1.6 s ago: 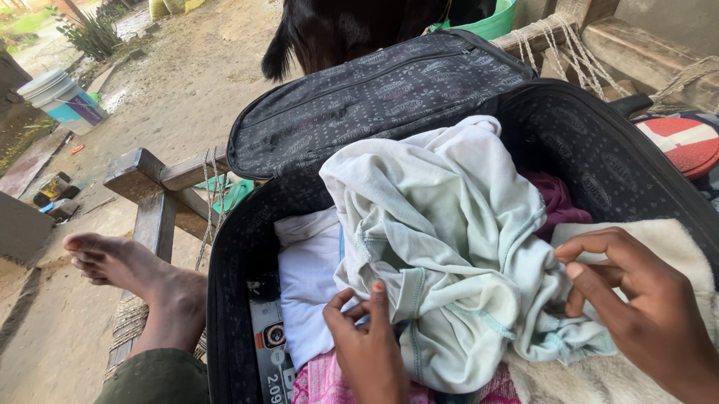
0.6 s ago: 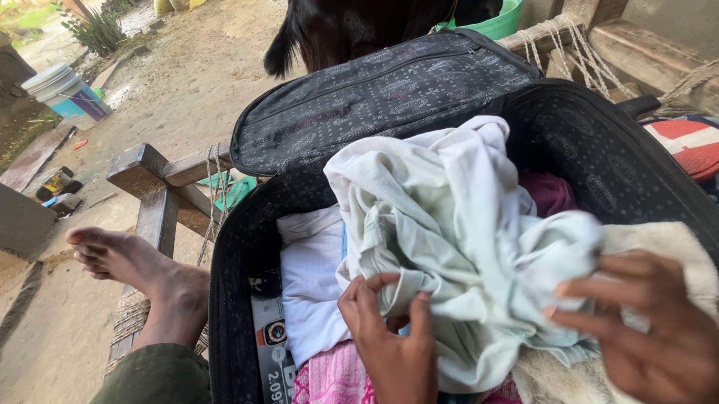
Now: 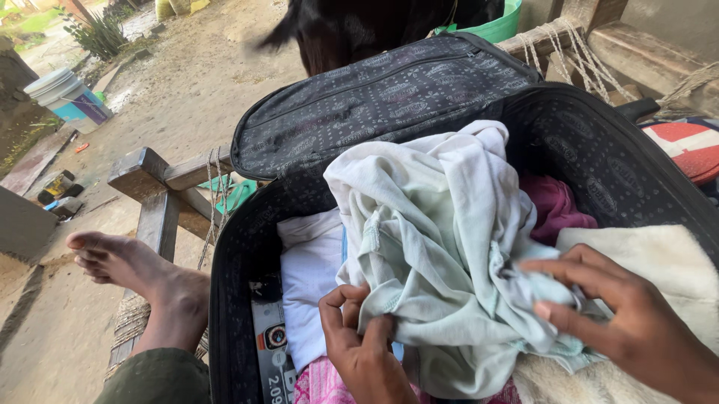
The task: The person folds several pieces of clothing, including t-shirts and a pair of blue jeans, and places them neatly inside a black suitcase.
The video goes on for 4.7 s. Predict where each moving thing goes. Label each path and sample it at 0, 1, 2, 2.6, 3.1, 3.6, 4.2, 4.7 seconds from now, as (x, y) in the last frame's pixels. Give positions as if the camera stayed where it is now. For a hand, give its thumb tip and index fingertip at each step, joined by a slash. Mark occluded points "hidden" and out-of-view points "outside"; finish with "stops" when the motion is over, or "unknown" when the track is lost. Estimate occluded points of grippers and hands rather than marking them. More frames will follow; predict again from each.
white and pale green t-shirt: (440, 247) (454, 249) (465, 249) (460, 251) (458, 253) (466, 250) (464, 246) (467, 241)
left hand: (385, 321)/(363, 293) (474, 308)/(469, 305) (441, 309)/(444, 307) (476, 312)/(457, 318) (481, 307)/(461, 308) (516, 336)/(481, 322) (583, 379)/(547, 344) (553, 342)/(512, 294)
right hand: (544, 312)/(531, 263) (565, 337)/(540, 303) (609, 281)/(592, 240) (600, 317)/(574, 308) (564, 336)/(550, 321) (625, 254)/(611, 238) (608, 247)/(572, 239) (584, 260)/(563, 234)

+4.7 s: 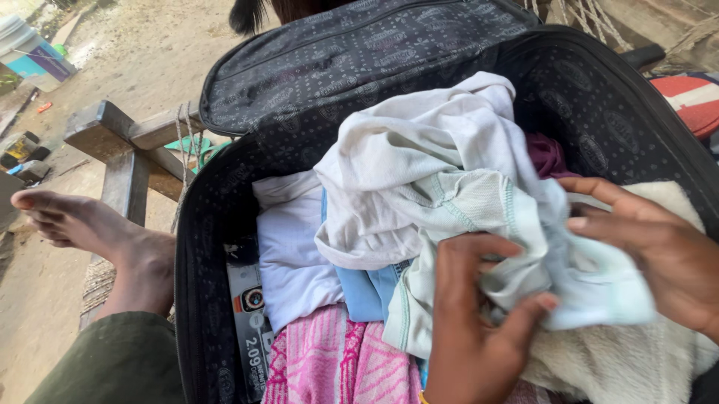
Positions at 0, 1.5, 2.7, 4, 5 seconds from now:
white and pale green t-shirt: (461, 202) (475, 208) (484, 209) (493, 209) (484, 205)
left hand: (547, 302)/(508, 254) (543, 326)/(545, 241) (555, 325)/(561, 262) (530, 285)/(509, 274) (497, 268)/(481, 236)
right hand: (581, 221)/(560, 196) (584, 260)/(558, 216) (613, 215)/(581, 213) (640, 214)/(623, 192) (580, 243)/(571, 192)

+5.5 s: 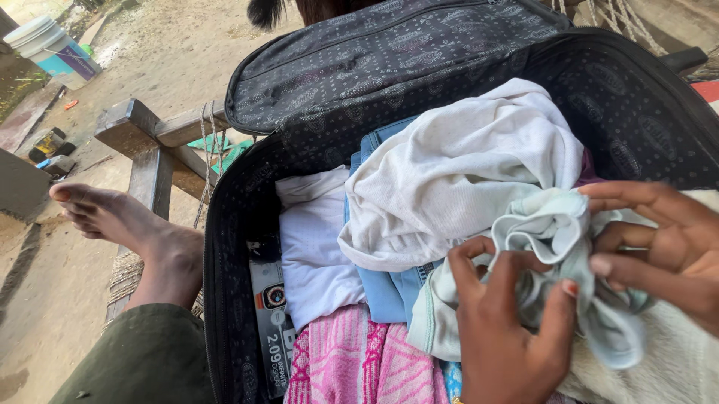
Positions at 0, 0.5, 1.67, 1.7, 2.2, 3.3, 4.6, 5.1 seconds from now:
left hand: (568, 289)/(540, 264) (562, 281)/(548, 275) (572, 296)/(551, 293) (569, 295)/(549, 293) (564, 292)/(546, 289) (614, 329)/(556, 283) (616, 352)/(658, 338) (645, 361)/(669, 341)
right hand: (604, 264)/(593, 196) (593, 267)/(590, 198) (625, 252)/(607, 200) (626, 253)/(607, 202) (648, 201)/(627, 167) (651, 209)/(627, 189) (652, 229)/(617, 193) (616, 226)/(603, 202)

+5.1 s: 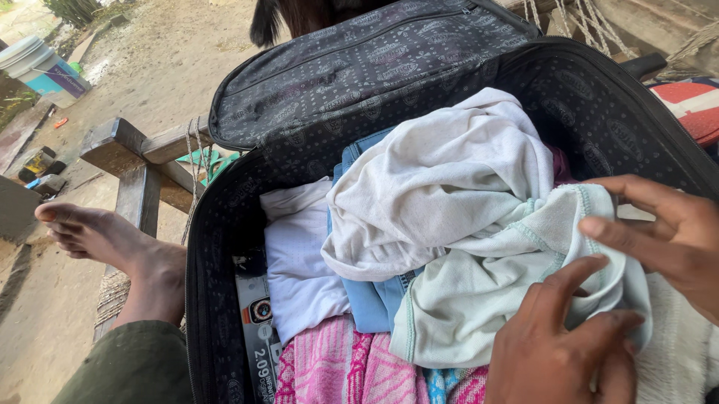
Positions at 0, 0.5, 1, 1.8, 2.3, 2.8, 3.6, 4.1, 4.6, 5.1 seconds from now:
white and pale green t-shirt: (474, 222) (477, 225) (476, 222) (470, 231) (471, 230) (472, 233) (479, 227) (483, 231) stops
left hand: (612, 357)/(633, 337) (617, 348)/(605, 330) (600, 352)/(592, 332) (588, 343)/(600, 313) (590, 345)/(602, 308) (597, 344)/(605, 313) (607, 332)/(579, 261) (596, 346)/(582, 249) (599, 348)/(572, 257) (606, 334)/(586, 269)
right hand: (588, 227)/(577, 204) (608, 227)/(589, 188) (597, 253)/(579, 182) (589, 275)/(568, 183) (592, 273)/(573, 183) (594, 277)/(574, 184) (606, 269)/(574, 183) (630, 256)/(591, 172) (628, 259)/(587, 178) (613, 267)/(585, 179)

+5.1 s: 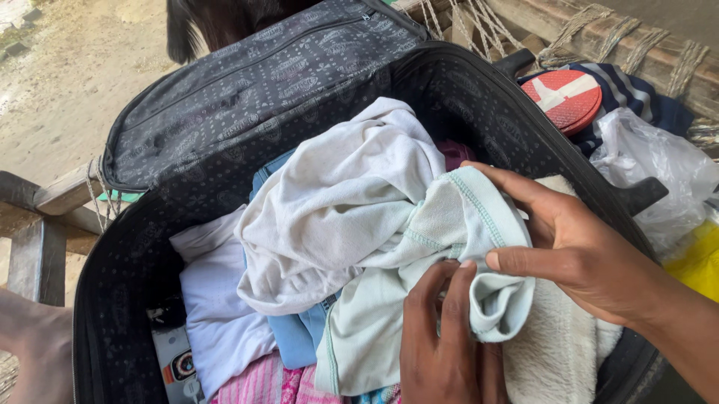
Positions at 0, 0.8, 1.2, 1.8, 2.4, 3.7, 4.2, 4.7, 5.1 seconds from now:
white and pale green t-shirt: (382, 238) (400, 221) (402, 226) (397, 209) (396, 215) (392, 231) (391, 202) (438, 198) (463, 236)
left hand: (492, 322)/(467, 264) (445, 323)/(402, 248) (395, 345)/(336, 258) (401, 306)/(313, 238) (395, 292)/(321, 277) (371, 306)/(368, 275) (433, 307)/(411, 225) (377, 264)/(325, 201) (316, 165)/(321, 215)
right hand: (491, 258)/(469, 175) (538, 202)/(503, 140) (546, 190)/(515, 136) (536, 192)/(501, 142) (527, 197)/(495, 143) (491, 235)/(479, 155) (472, 264)/(468, 227) (548, 243)/(545, 208) (609, 217)/(572, 192)

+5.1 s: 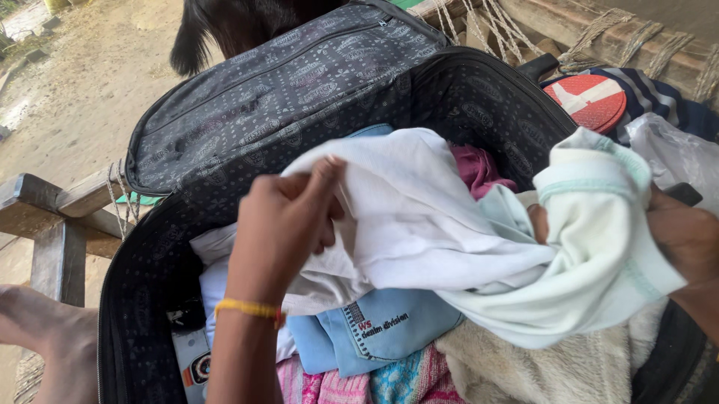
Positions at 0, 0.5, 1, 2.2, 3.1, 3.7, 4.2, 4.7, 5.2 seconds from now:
white and pale green t-shirt: (477, 241) (476, 202) (481, 210) (460, 248) (406, 248) (391, 269) (387, 272) (390, 269) (393, 274)
left hand: (330, 169)/(334, 219) (395, 272)/(348, 168) (253, 206)/(277, 176) (278, 249)/(268, 202) (289, 311)/(280, 313) (394, 324)/(392, 274) (390, 285)/(380, 275) (397, 295)/(400, 271) (427, 282)/(392, 240)
right hand: (627, 223)/(588, 197) (619, 188)/(589, 162) (640, 143)/(599, 124) (625, 157)/(594, 128) (560, 212)/(539, 182) (556, 210)/(517, 165) (584, 241)/(544, 233) (518, 242)/(486, 219) (516, 269)/(507, 248)

